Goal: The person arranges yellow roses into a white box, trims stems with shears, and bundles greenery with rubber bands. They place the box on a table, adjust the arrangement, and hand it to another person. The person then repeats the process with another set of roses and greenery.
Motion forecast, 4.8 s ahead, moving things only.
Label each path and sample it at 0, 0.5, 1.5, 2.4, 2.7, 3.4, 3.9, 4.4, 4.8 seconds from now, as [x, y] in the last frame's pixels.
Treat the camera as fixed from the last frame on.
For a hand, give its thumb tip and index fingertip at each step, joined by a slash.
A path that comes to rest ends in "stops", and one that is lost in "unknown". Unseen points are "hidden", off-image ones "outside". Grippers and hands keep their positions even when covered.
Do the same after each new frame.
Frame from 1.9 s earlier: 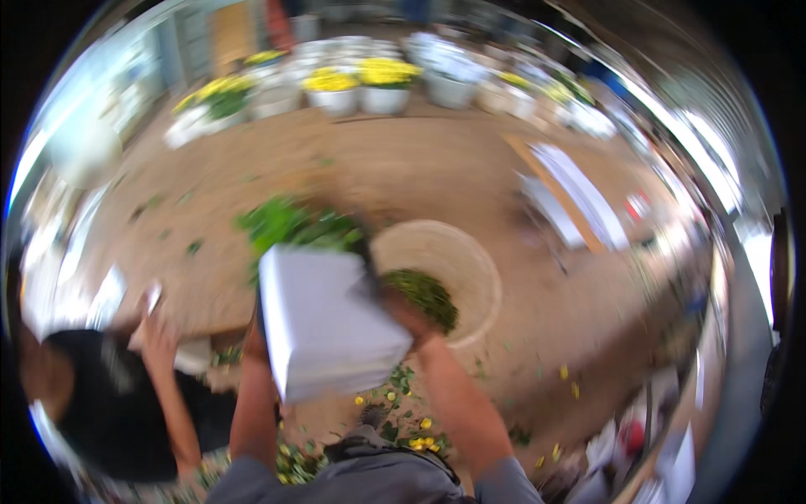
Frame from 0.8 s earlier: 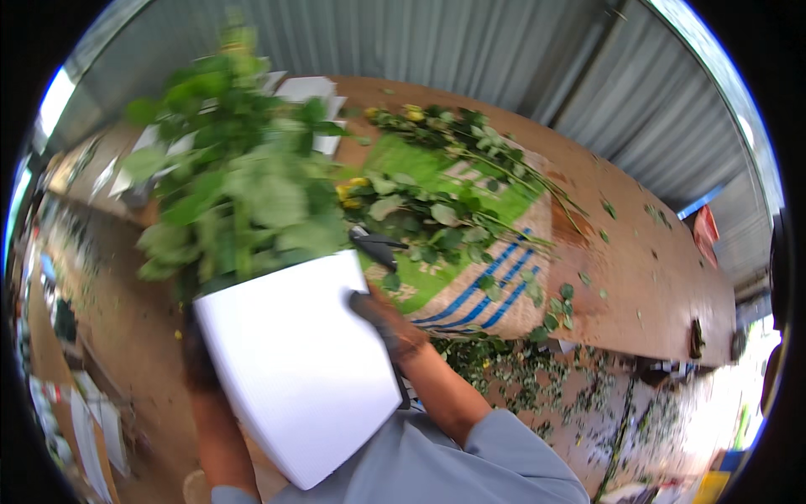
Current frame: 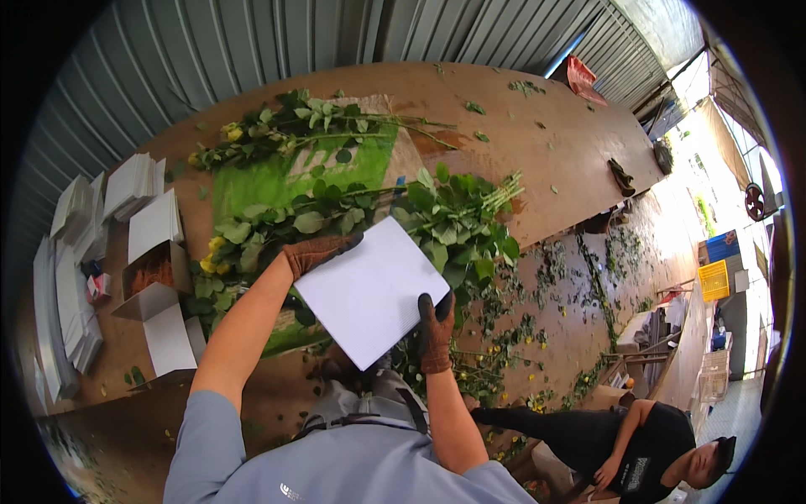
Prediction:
rose bouquet in white corrugated sleeve: [409, 258] [400, 253] [394, 248] [503, 243] [515, 251] [470, 260] [472, 273] [470, 266] [457, 263]
tan rubber band: hidden hidden [513, 196] [585, 220] [596, 231] [562, 238] [578, 224] [579, 211] [569, 212]
left hand: [357, 251]/[365, 242] [377, 239]/[366, 214] [486, 221]/[488, 193] [549, 263]/[544, 212] [560, 270]/[550, 222] [550, 260]/[545, 208] [553, 261]/[548, 213] [552, 255]/[548, 207] [547, 251]/[541, 206]
right hand: [421, 300]/[438, 284] [420, 313]/[434, 286] [478, 278]/[470, 264] [633, 234]/[625, 210] [643, 242]/[641, 224] [580, 192]/[571, 194] [577, 208]/[566, 210] [582, 196]/[571, 201] [582, 187]/[572, 195]

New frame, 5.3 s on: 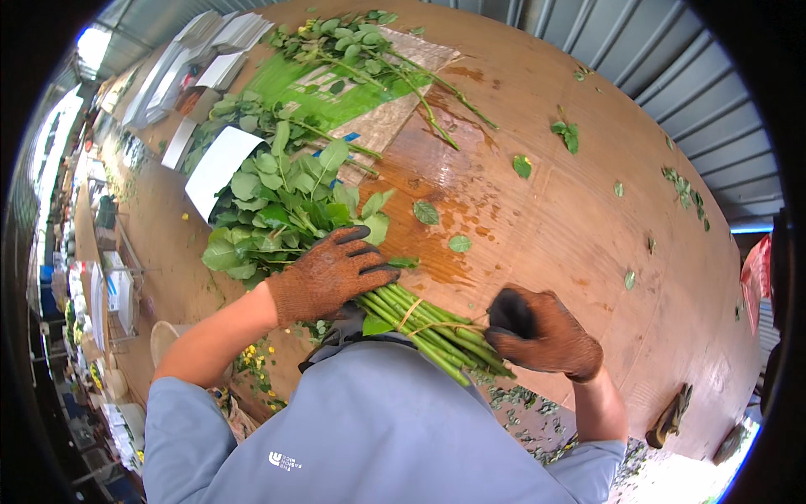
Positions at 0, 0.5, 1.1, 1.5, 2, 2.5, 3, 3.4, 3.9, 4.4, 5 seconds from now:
rose bouquet in white corrugated sleeve: [300, 227] [319, 207] [334, 202] [352, 208] [428, 220] [425, 225] [425, 225] [425, 225] [425, 225] [421, 224] [449, 238]
tan rubber band: [431, 323] [451, 268] hidden hidden hidden hidden [209, 206] hidden hidden hidden hidden
left hand: [341, 314]/[393, 276] [394, 275]/[427, 233] [428, 275]/[461, 231] [437, 273]/[473, 238] [569, 286]/[585, 253] [420, 342]/[453, 263] [204, 218]/[220, 196] [213, 163]/[221, 162] [211, 143]/[207, 129] [289, 252]/[306, 212] [278, 230]/[306, 191]
right hand: [492, 341]/[504, 326] [465, 371]/[476, 349] [479, 334]/[484, 326] [652, 332]/[646, 331] [525, 351]/[519, 345] [466, 313]/[468, 293] [210, 199]/[221, 182] [237, 192]/[249, 181] [263, 226]/[275, 207] [402, 230]/[428, 202] [470, 212]/[482, 200]

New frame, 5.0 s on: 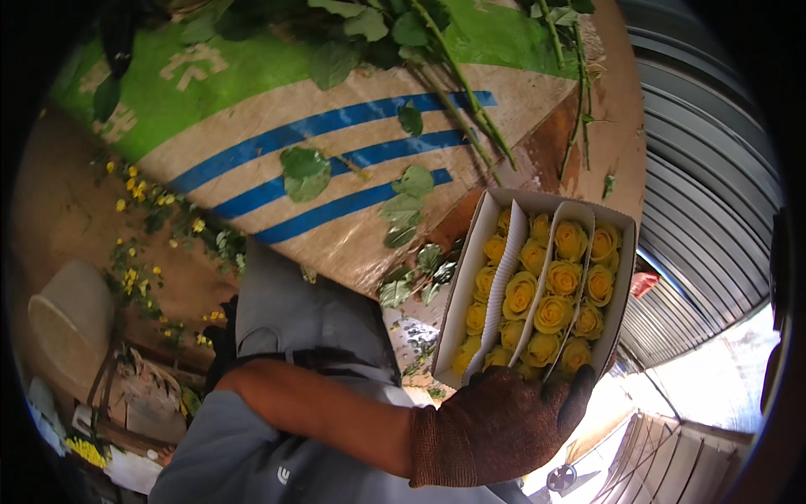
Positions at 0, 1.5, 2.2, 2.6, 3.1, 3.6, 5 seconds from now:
rose bouquet in white corrugated sleeve: [535, 292] [487, 250] [503, 263] [514, 266] [493, 250] [489, 255] [522, 266]
left hand: [548, 425]/[577, 373] [504, 338]/[531, 321] [537, 322]/[568, 301] [569, 301]/[581, 280] [577, 288]/[581, 257] [542, 306]/[555, 284] [460, 371]/[460, 345]
right hand: [594, 331]/[597, 313] [590, 301]/[603, 292] [573, 337]/[590, 326] [570, 351]/[583, 339] [545, 313]/[557, 299] [525, 355]/[530, 346] [558, 322]/[572, 303]

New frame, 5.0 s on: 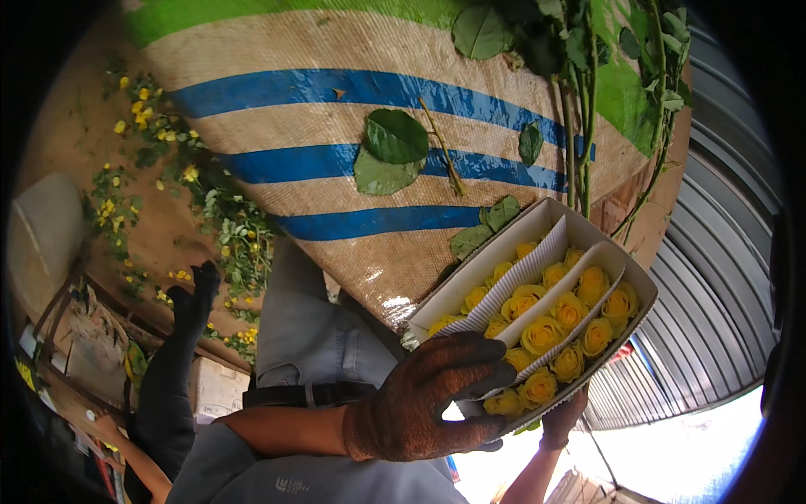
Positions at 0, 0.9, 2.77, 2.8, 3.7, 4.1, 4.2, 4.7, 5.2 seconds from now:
long-stemmed yellow rose: hidden hidden [551, 363] [551, 363] [526, 358] [524, 373] [544, 405] [543, 418] [543, 411]
left hand: [486, 439]/[504, 419] [479, 443]/[500, 423] [513, 361]/[552, 332] [512, 362]/[552, 332] [511, 357]/[554, 332] [538, 419]/[588, 396] [541, 442]/[585, 411] [540, 458]/[578, 431] [545, 450]/[577, 424]
right hand: [552, 384]/[570, 368] [544, 384]/[562, 369] [541, 365]/[562, 352] [542, 365]/[561, 353] [548, 392]/[555, 386] [540, 399]/[549, 393] [540, 401]/[548, 394] [539, 395]/[544, 385] [536, 390]/[540, 381]

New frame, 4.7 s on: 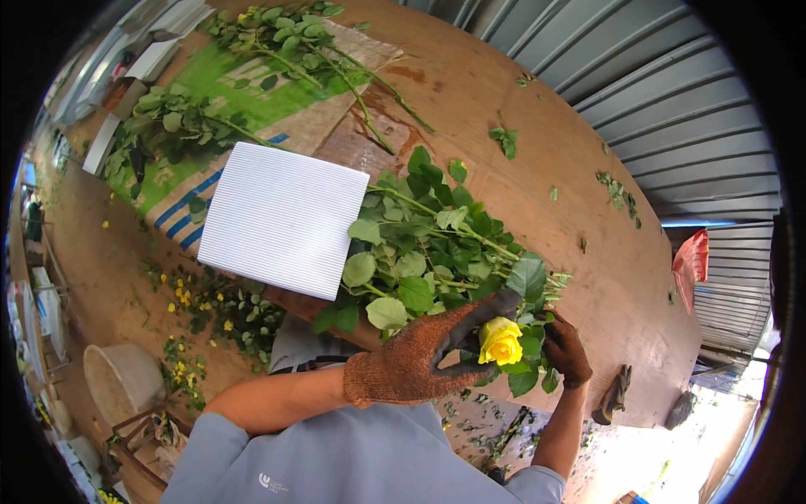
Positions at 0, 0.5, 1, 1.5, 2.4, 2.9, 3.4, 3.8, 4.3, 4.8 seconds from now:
long-stemmed yellow rose: [519, 343] [511, 335] [513, 331] [235, 361] hidden hidden hidden hidden hidden hidden
long-stemmed yellow rose: hidden hidden hidden hidden [169, 139] [209, 123] [186, 120] [234, 114] [223, 81] [157, 42]
left hand: [482, 378]/[502, 296] [483, 362]/[500, 292] [473, 331]/[474, 318] [278, 377]/[279, 348] [189, 381]/[184, 361] [154, 277]/[151, 252] [147, 190]/[158, 173] [168, 186]/[185, 171] [215, 124]/[233, 117] [144, 93]/[161, 83]
right hand: [543, 337]/[535, 320] [534, 334]/[527, 319] [556, 334]/[552, 321] [325, 370]/[276, 355] [145, 298]/[149, 291] [259, 130]/[272, 124] [234, 126]/[243, 114] [277, 149]/[292, 130] [273, 80]/[285, 73] [184, 90]/[193, 88]

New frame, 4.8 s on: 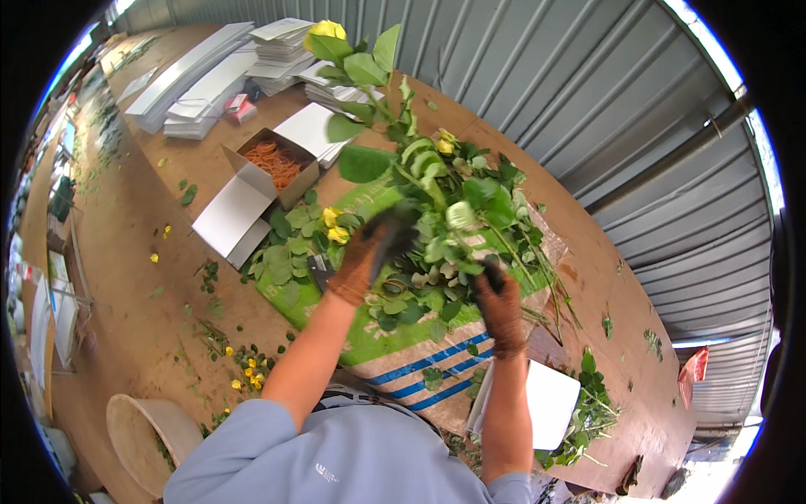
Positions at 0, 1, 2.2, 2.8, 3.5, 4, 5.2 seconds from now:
long-stemmed yellow rose: [409, 157] [203, 340] [220, 355] [248, 345] [258, 341] [263, 348] [264, 365]
left hand: [388, 227]/[398, 216] [233, 364]/[226, 353] [235, 374]/[236, 355] [277, 381]/[263, 362] [285, 374]/[275, 362] [289, 365]/[282, 356] [256, 358]/[257, 344]
right hand: [472, 275]/[469, 268] [282, 373]/[281, 366] [291, 368]/[293, 373] [264, 350]/[262, 345] [280, 366]/[281, 346] [315, 360]/[313, 355] [404, 440]/[402, 408]

